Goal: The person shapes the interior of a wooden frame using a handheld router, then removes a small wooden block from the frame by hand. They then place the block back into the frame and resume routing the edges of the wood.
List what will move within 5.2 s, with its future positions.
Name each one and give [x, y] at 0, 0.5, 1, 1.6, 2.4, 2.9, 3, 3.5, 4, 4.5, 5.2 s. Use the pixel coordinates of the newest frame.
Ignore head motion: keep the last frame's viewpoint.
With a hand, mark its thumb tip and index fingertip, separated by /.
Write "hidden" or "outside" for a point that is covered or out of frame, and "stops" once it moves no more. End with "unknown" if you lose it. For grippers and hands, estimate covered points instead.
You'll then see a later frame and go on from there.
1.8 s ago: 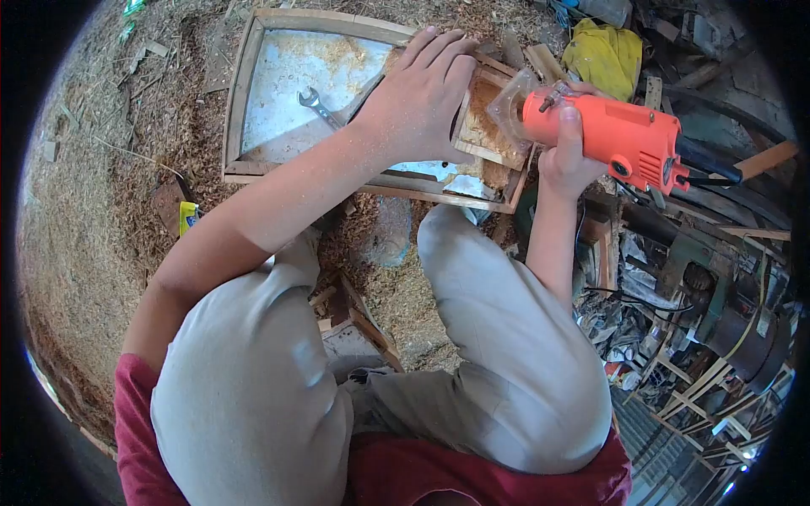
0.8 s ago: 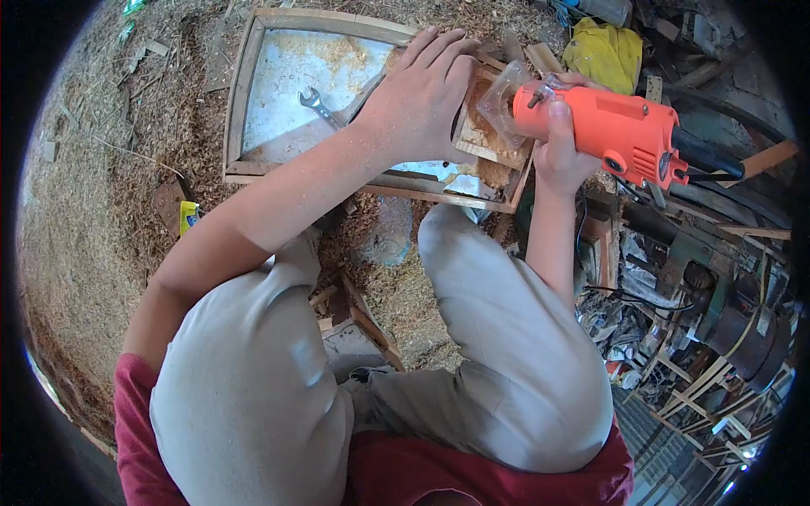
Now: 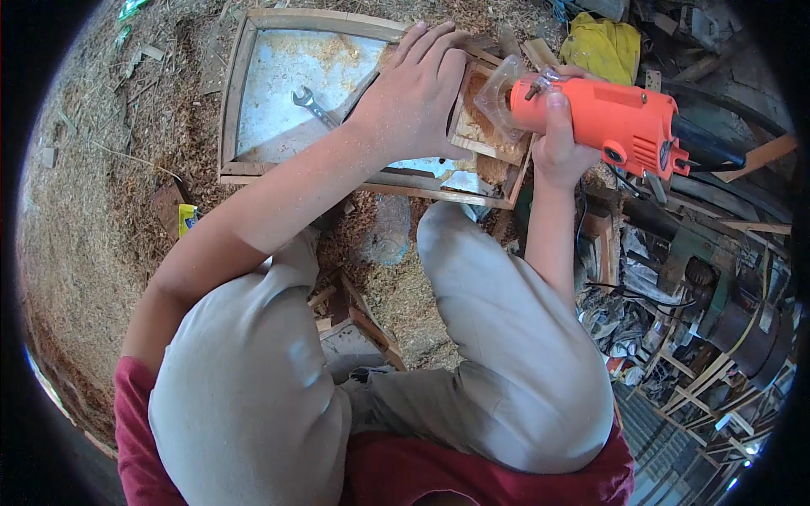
right hand: [546, 91]/[584, 74] [557, 95]/[593, 80] [555, 96]/[588, 81] [549, 90]/[581, 70] [558, 94]/[588, 76] [545, 86]/[576, 66] [548, 87]/[578, 67] [560, 92]/[586, 75] [565, 99]/[596, 82] [550, 88]/[585, 70] [558, 89]/[592, 73]

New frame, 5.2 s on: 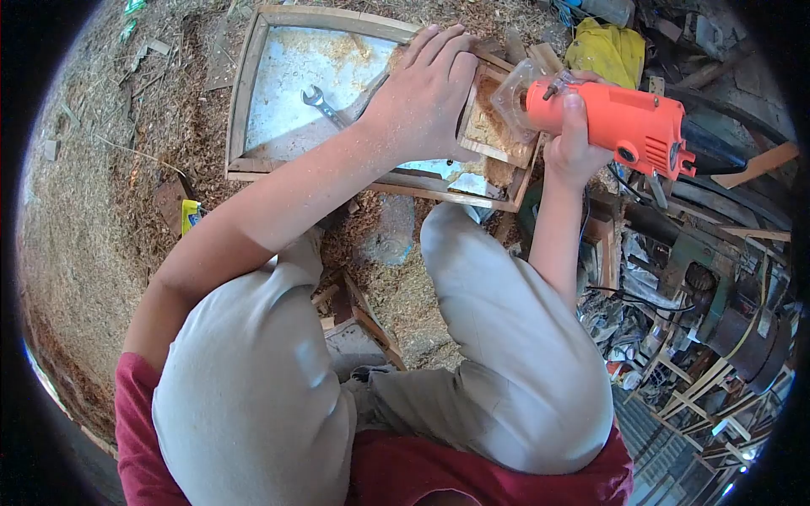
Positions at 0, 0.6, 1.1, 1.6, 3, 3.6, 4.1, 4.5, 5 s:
right hand: [566, 96]/[599, 80] [573, 102]/[605, 87] [653, 152]/[652, 132] [593, 112]/[620, 98] [557, 91]/[585, 73] [568, 96]/[596, 81] [554, 93]/[587, 74] [560, 90]/[593, 73] [566, 91]/[591, 77]

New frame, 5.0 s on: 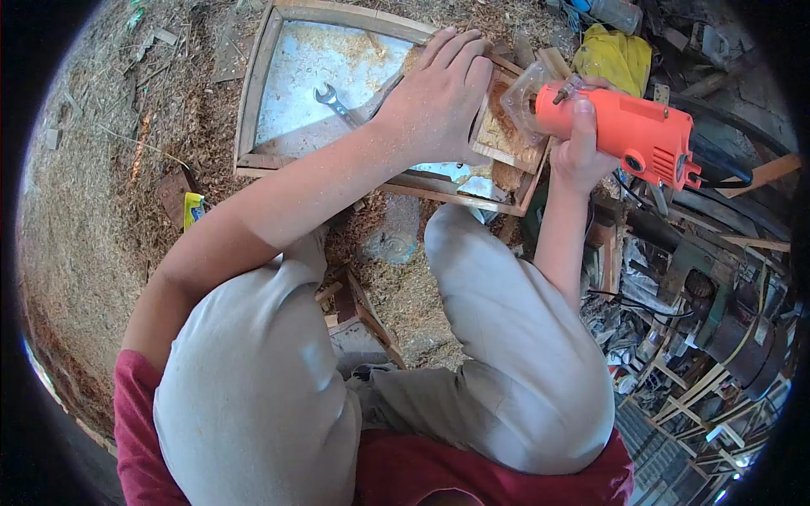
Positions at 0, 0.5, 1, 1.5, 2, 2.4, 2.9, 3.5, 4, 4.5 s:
hollowed wooden block: [496, 115] [496, 115] [496, 116] [502, 122] [538, 66] [504, 86] [508, 74] [505, 68] [520, 91] [487, 107]
left hand: [483, 146]/[485, 62] [482, 141]/[481, 58] [484, 146]/[486, 62] [484, 151]/[502, 61] [528, 116]/[605, 21] [486, 124]/[542, 68] [493, 107]/[547, 54] [494, 104]/[544, 49] [519, 128]/[502, 10] [440, 135]/[497, 79]
right hand: [579, 100]/[604, 87] [571, 96]/[599, 81] [584, 103]/[610, 91] [661, 157]/[676, 143] [637, 184]/[653, 173] [628, 191]/[645, 177] [628, 194]/[643, 183] [618, 188]/[640, 176] [630, 188]/[646, 178] [623, 187]/[641, 173]

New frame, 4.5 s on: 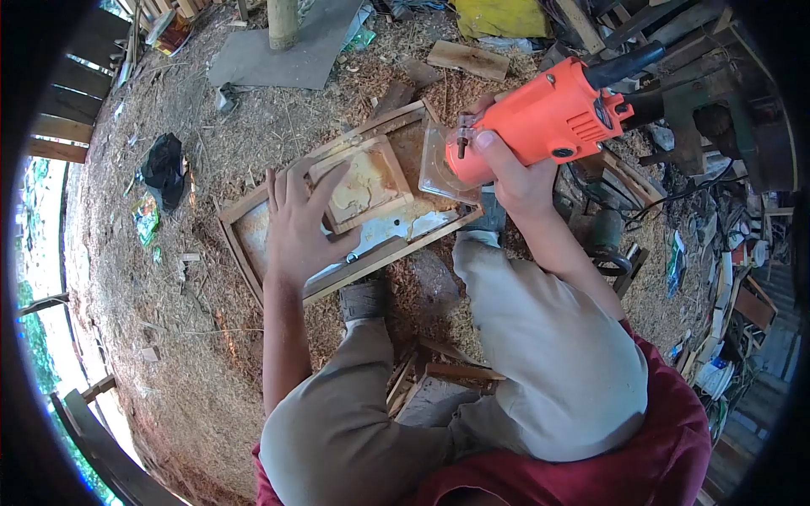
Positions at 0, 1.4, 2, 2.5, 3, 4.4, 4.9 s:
hollowed wooden block: [358, 185] [371, 200] stops
left hand: [350, 227]/[341, 166] [400, 233]/[340, 173] [398, 229]/[340, 176] [398, 225]/[343, 175] stops
right hand: [480, 138]/[492, 103] [388, 140]/[396, 104] [393, 140]/[399, 91] [394, 135]/[398, 90] [390, 137]/[397, 93] [405, 136]/[412, 93] [395, 132]/[403, 88]

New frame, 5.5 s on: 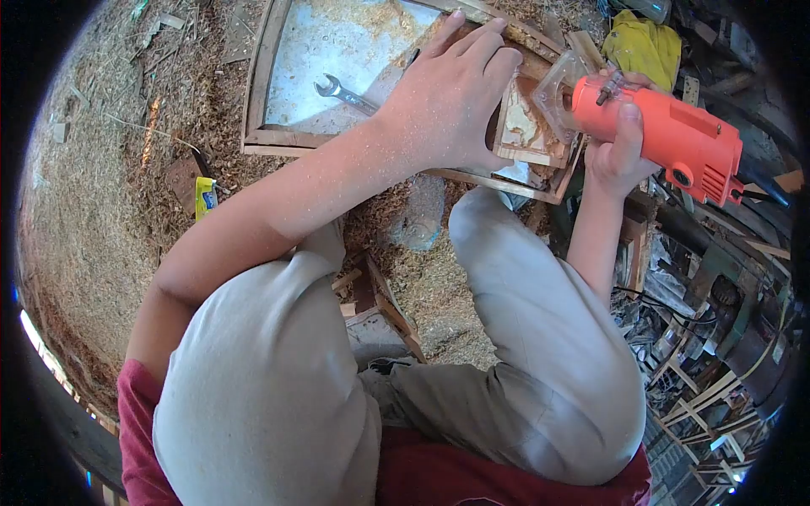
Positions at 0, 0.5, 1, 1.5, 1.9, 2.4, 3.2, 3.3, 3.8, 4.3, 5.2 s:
right hand: [626, 104]/[648, 84] [629, 117]/[654, 97] [628, 122]/[650, 100] [628, 110]/[654, 92] [625, 102]/[653, 87] [630, 112]/[654, 95] [625, 103]/[652, 84] [624, 103]/[652, 85] [627, 111]/[649, 91] [627, 119]/[652, 99] [625, 104]/[654, 86]

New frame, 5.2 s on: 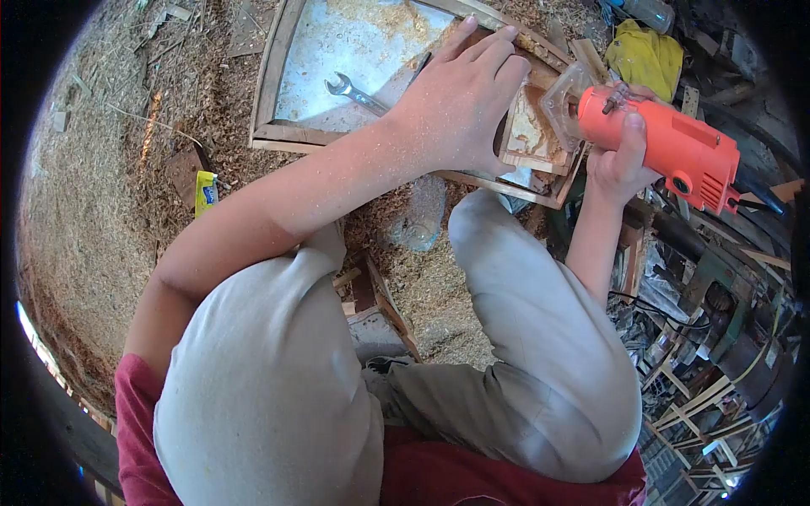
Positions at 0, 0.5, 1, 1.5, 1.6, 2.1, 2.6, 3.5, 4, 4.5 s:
left hand: [507, 156]/[520, 64] [504, 157]/[520, 64] [510, 159]/[519, 65] [511, 160]/[518, 66] [511, 160]/[518, 66] [507, 156]/[517, 66] [506, 155]/[517, 66] [508, 158]/[516, 68] [509, 162]/[519, 67] [507, 177]/[540, 71]
right hand: [629, 114]/[656, 97] [630, 118]/[655, 98] [630, 120]/[652, 102] [630, 123]/[657, 108] [631, 127]/[656, 109] [631, 121]/[655, 103] [633, 119]/[657, 102] [630, 124]/[656, 108] [652, 131]/[676, 116] [705, 183]/[699, 152]

